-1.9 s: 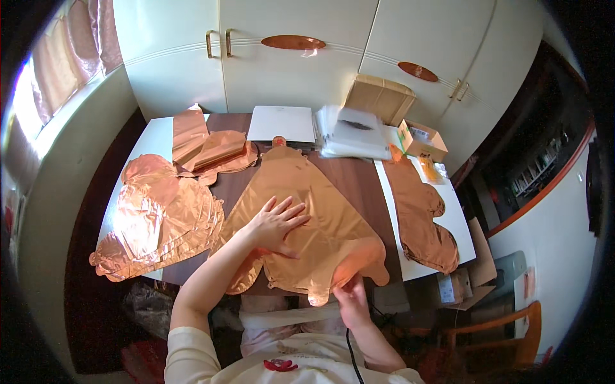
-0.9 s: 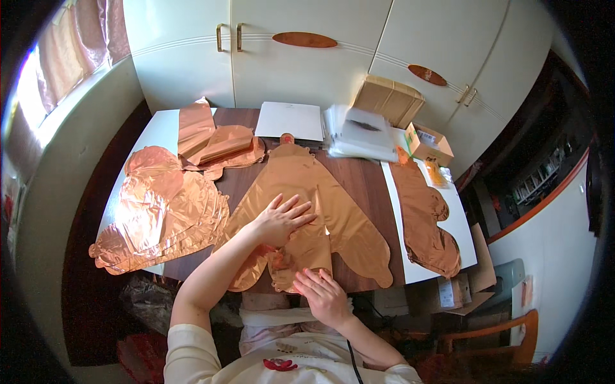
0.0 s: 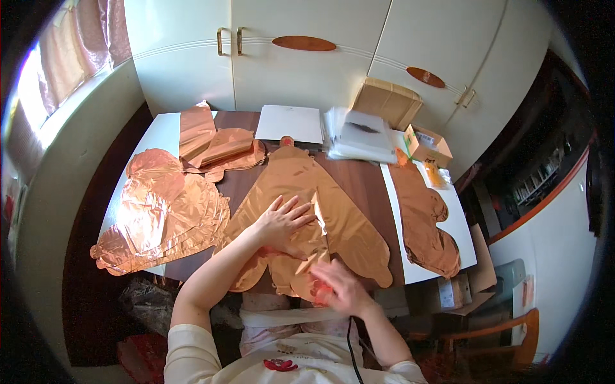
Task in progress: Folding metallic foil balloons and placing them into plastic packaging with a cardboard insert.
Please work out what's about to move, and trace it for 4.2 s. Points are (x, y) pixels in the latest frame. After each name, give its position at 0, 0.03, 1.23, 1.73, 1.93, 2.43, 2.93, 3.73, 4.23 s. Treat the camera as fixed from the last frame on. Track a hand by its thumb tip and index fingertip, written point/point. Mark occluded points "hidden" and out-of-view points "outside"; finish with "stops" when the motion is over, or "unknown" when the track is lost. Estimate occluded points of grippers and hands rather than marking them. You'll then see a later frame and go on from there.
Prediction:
right hand: (315, 289)/(311, 272) (320, 282)/(317, 266) (336, 296)/(327, 279) (335, 294)/(329, 289) (335, 295)/(331, 289) (326, 272)/(327, 244) (325, 277)/(326, 236) (328, 282)/(329, 238) (367, 252)/(382, 226)

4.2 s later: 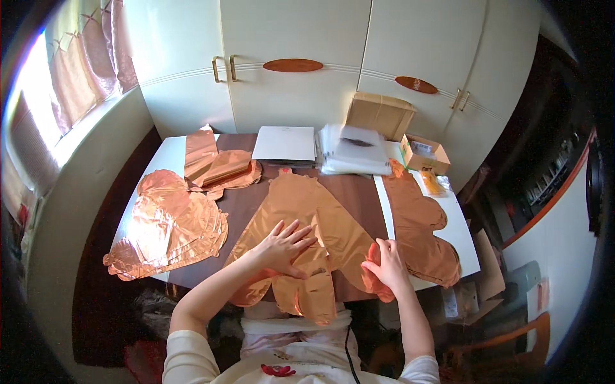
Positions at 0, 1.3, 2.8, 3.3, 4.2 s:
triangular copper foil balloon: (304, 248) (296, 247) stops
left hand: (305, 277)/(315, 236) (307, 238)/(310, 216) (295, 241)/(302, 221) (331, 244)/(327, 217) (328, 234)/(323, 210)
right hand: (362, 264)/(377, 238) (332, 262)/(328, 247) (344, 268)/(331, 263) stops

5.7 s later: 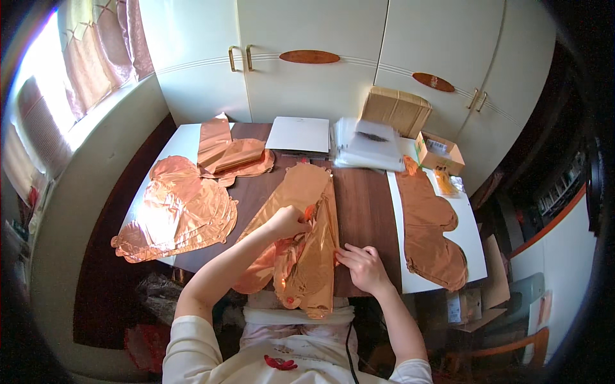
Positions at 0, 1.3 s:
triangular copper foil balloon: (300, 240) (312, 238)
right hand: (350, 262)/(338, 256) (366, 224)/(363, 227)

